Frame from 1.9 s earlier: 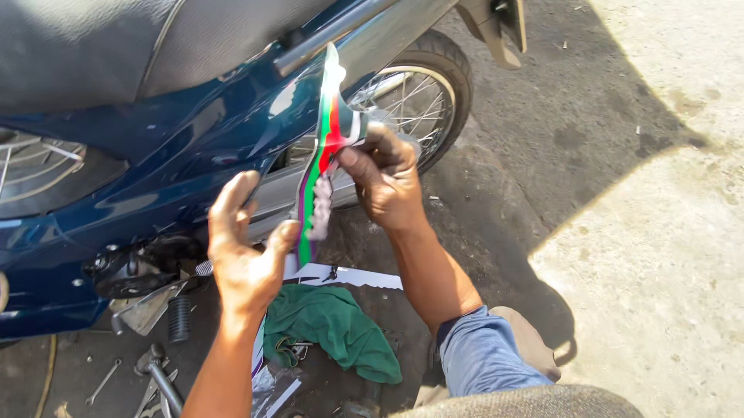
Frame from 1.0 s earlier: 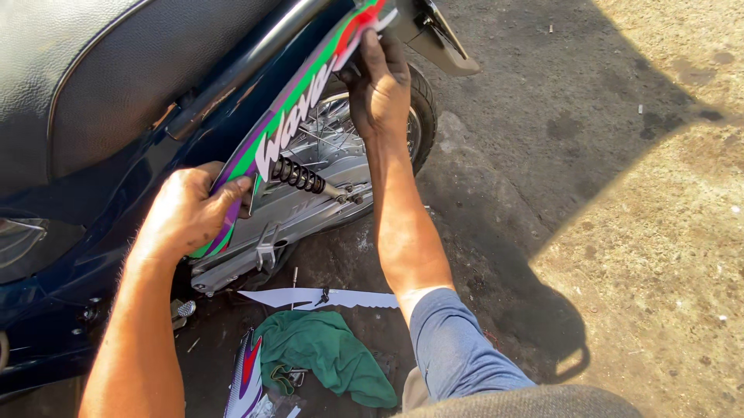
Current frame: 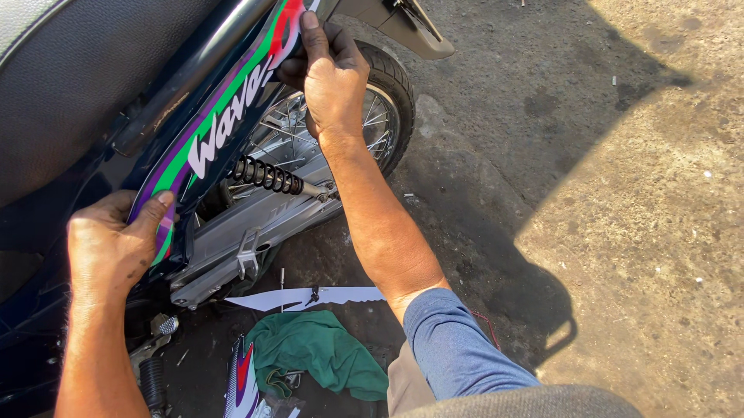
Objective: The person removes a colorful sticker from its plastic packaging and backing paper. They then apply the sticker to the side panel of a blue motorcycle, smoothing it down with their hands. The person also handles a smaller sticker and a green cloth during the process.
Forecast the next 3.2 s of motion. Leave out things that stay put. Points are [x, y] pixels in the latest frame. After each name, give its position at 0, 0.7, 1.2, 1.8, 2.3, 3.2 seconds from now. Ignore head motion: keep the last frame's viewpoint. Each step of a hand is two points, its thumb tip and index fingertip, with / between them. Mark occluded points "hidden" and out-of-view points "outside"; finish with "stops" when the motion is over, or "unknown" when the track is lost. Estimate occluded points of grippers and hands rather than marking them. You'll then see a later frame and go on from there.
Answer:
left hand: [169, 196]/[162, 210] [153, 197]/[144, 213] stops

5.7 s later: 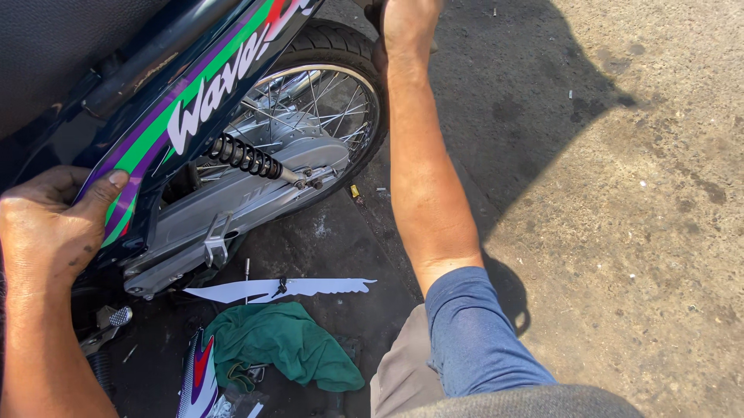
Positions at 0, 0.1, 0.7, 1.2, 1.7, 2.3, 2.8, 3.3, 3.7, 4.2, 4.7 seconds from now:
green, purple and red Wave sticker: [192, 107] [192, 107] [201, 107] [187, 113] [189, 109] [222, 129] [246, 145] [233, 137] [232, 131] [227, 133] [221, 132]
white sticker backing paper: hidden hidden hidden hidden hidden hidden hidden hidden [189, 132] [146, 205] [141, 203]
left hand: [123, 171]/[107, 185] [122, 174]/[110, 186] [112, 185]/[106, 189] [80, 198]/[65, 205] [124, 209]/[38, 198] [131, 294]/[122, 308] [182, 407]/[173, 365] [154, 364]/[146, 332] [149, 332]/[149, 334] [139, 309]/[138, 301] [124, 308]/[118, 292]
right hand: outside [386, 25]/[377, 14] [245, 104]/[246, 84] [179, 173]/[156, 150] [176, 173]/[145, 156] [273, 120]/[278, 108] [326, 22]/[323, 19] [302, 36]/[302, 43] [218, 186]/[202, 179] [134, 293]/[142, 301] [200, 286]/[189, 265]

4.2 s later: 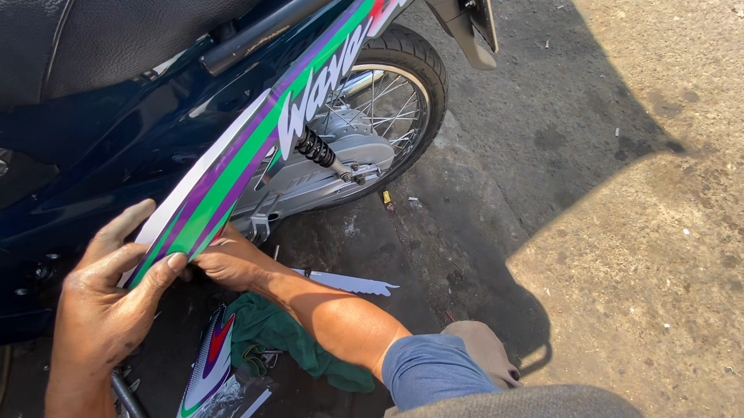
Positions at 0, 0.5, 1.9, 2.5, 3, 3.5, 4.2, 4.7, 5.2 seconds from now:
green, purple and red Wave sticker: [285, 113] [279, 111] [276, 113] [271, 108] [274, 103] [268, 95] [263, 95] [273, 104] [274, 107]
white sticker backing paper: [200, 168] [197, 164] [196, 176] [187, 162] [188, 160] [183, 148] [178, 151] [182, 161] [187, 161]
left hand: [179, 260]/[178, 254] [165, 258]/[162, 243] [168, 266]/[161, 248] [158, 248]/[152, 238] [160, 249]/[153, 240] [154, 243]/[147, 236] [150, 240]/[141, 239] [158, 238]/[145, 230] [154, 228]/[144, 231]
right hand: [172, 249]/[178, 258] [231, 254]/[223, 235] outside [361, 15]/[399, 10] [338, 24]/[389, 18] outside unknown

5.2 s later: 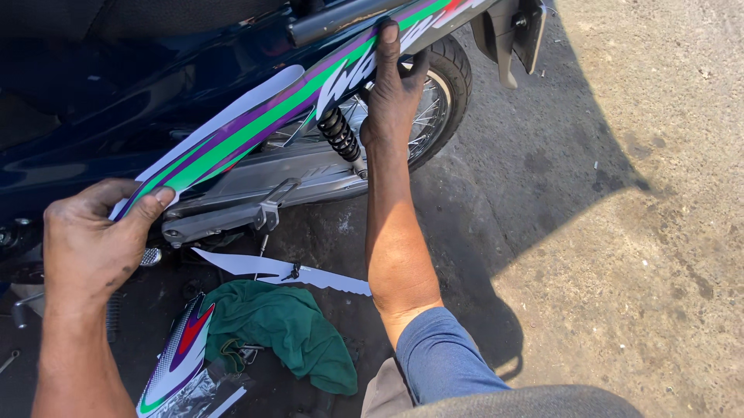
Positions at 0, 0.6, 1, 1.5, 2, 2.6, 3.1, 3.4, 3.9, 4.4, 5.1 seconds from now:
green, purple and red Wave sticker: [325, 81] [314, 75] [307, 74] [316, 71] [320, 67] [326, 69] [322, 66] [315, 62] [327, 64] [312, 69] [317, 67]
white sticker backing paper: [212, 125] [205, 125] [194, 132] [193, 136] [191, 136] [196, 134] [187, 129] [186, 126] [193, 137] [188, 142] [184, 153]
left hand: [167, 194]/[152, 196] [158, 188]/[150, 193] [145, 197]/[141, 205] [138, 215]/[134, 212] [135, 213]/[128, 208] [137, 208]/[137, 204] [128, 210]/[126, 203] [127, 209]/[126, 201] [129, 211]/[124, 208] [132, 216]/[128, 213] [129, 235]/[128, 228]
right hand: [389, 38]/[414, 32] [338, 55]/[376, 39] [315, 59]/[373, 37] [331, 54]/[389, 56] [390, 22]/[459, 37] outside outside unknown

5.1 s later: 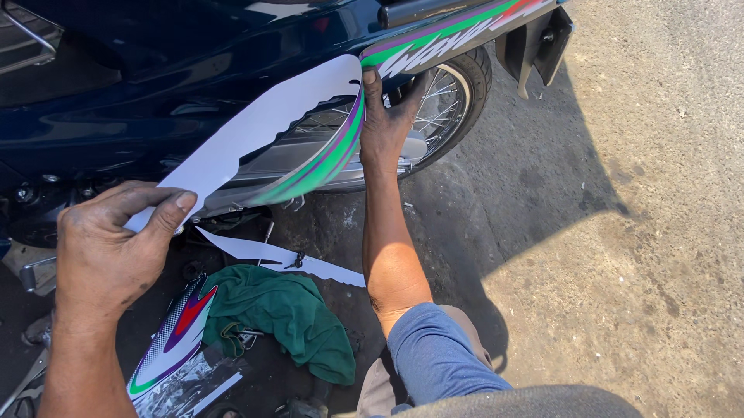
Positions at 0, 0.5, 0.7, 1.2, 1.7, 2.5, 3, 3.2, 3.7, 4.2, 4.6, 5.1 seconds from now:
green, purple and red Wave sticker: [378, 63] [392, 59] [386, 64] [368, 76] [356, 77] [340, 76] [344, 77] [348, 74] [343, 68] [340, 68] [350, 70] [350, 68]
white sticker backing paper: [250, 128] [239, 135] [217, 137] [202, 135] [184, 146] [166, 130] [249, 129] [255, 115] [251, 197] [251, 197] [233, 186] [231, 168]
left hand: [188, 201]/[184, 195] [152, 202]/[142, 199] [125, 200]/[114, 196] [76, 198]/[66, 202] [48, 211]/[42, 208] [67, 208]/[60, 207] [259, 164]/[246, 190] [276, 140]/[272, 172] [247, 131]/[250, 145] [234, 128]/[234, 144] [214, 117]/[208, 126] [213, 98]/[199, 107]
right hand: [369, 76]/[421, 54] [384, 69]/[432, 66] [381, 74]/[420, 59] [341, 84]/[412, 90] [315, 87]/[403, 96] [277, 183]/[302, 156] [265, 172]/[280, 160] [252, 184]/[272, 171] [330, 169]/[319, 158] [324, 148]/[322, 150] [247, 162]/[258, 151] [244, 164]/[265, 177]

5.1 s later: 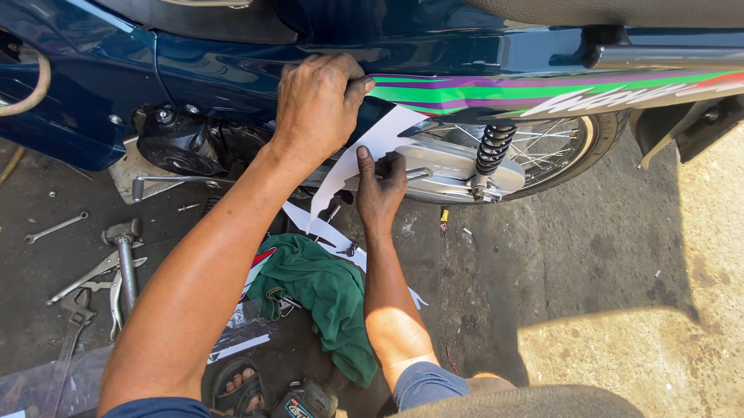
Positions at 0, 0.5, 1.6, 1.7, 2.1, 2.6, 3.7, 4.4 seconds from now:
white sticker backing paper: [360, 153] [364, 119] [243, 141] stops
right hand: [363, 151]/[375, 168] [305, 154]/[305, 171] [529, 81]/[621, 100] [515, 79]/[610, 101] [475, 74]/[583, 95] [413, 80]/[521, 86] [389, 74]/[484, 63] [596, 103]/[601, 111]

